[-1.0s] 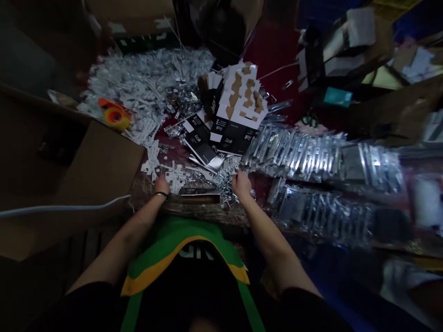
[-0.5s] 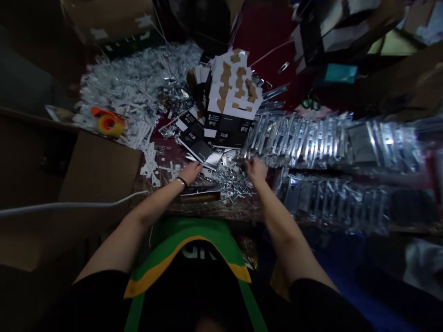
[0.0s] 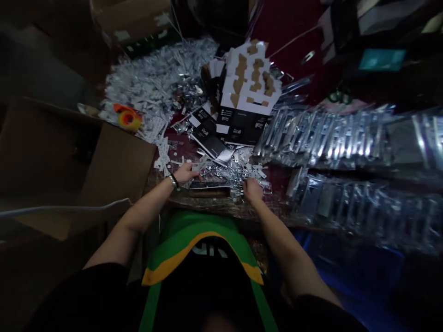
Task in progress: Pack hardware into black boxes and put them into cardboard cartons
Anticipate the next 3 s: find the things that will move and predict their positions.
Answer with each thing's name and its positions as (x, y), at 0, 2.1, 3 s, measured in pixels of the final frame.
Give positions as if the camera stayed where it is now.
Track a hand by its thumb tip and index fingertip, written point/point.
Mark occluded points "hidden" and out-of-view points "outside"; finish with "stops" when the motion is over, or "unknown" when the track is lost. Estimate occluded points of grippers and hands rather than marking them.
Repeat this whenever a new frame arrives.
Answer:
left hand: (203, 171)/(204, 170) (185, 192)/(189, 190) (197, 196)/(192, 181)
right hand: (246, 183)/(247, 184) (172, 153)/(173, 147) (226, 187)/(226, 181)

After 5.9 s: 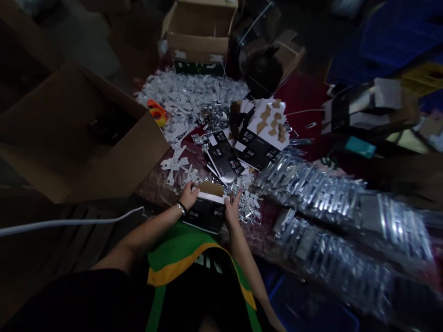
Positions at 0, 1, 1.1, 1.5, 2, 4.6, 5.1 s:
black product box: (206, 208) (213, 202) (214, 202) (217, 189) (217, 189) (217, 202) (214, 201)
left hand: (199, 189)/(197, 184) (193, 175)/(190, 167) (193, 176)/(190, 169) (188, 178)/(188, 175) (187, 180)/(184, 175) (200, 204)/(204, 198) unknown
right hand: (227, 197)/(235, 188) (212, 212)/(210, 210) (212, 212)/(210, 212) (242, 188)/(243, 186) (258, 206)/(262, 207) (209, 213)/(208, 205) (226, 170)/(223, 170)

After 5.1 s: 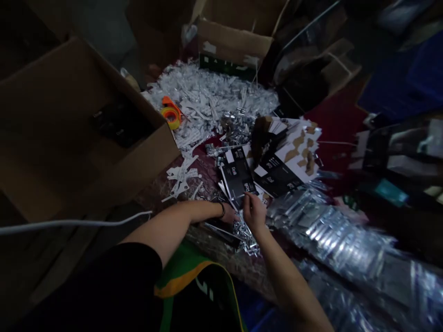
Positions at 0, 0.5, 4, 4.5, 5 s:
black product box: (237, 175) (237, 175) (214, 242) (211, 256) (202, 257)
right hand: (243, 199)/(237, 195) (207, 154)/(206, 152) (249, 244)/(243, 228) unknown

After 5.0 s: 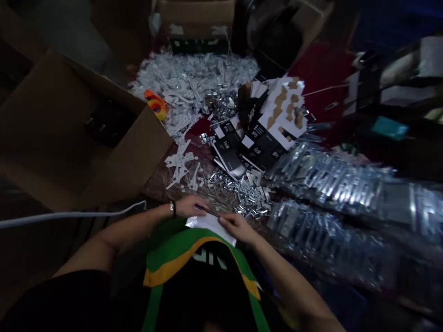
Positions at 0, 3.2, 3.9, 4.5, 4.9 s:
black product box: (211, 222) (224, 197) (223, 196) (223, 196) (219, 194)
left hand: (204, 207)/(205, 203) (209, 201)/(214, 192) (187, 141)/(188, 141) (187, 162)/(187, 161) (218, 196)/(221, 194)
right hand: (219, 221)/(215, 214) (244, 214)/(247, 204) (202, 140)/(203, 134) (256, 203)/(252, 199) (229, 202)/(223, 196)

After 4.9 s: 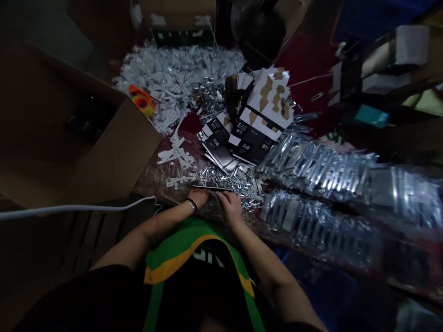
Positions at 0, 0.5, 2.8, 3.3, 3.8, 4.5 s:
black product box: (218, 144) (218, 144) (224, 160) (199, 209) (191, 207) (204, 189)
left hand: (209, 192)/(212, 190) (195, 189)/(195, 175) (210, 130)/(196, 114) (185, 208)/(191, 197) unknown
right hand: (219, 197)/(214, 191) (223, 192)/(225, 182) unknown

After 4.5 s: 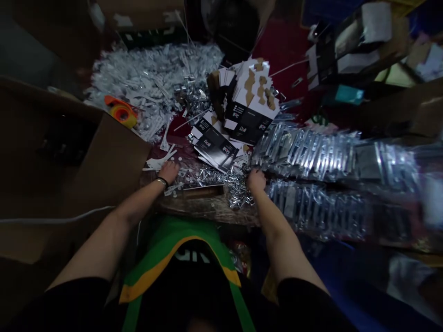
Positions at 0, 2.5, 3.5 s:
left hand: (176, 169)/(177, 168) (190, 199)/(193, 190) (168, 154)/(173, 152)
right hand: (253, 175)/(254, 172) (224, 205)/(219, 197) (186, 111)/(190, 96)

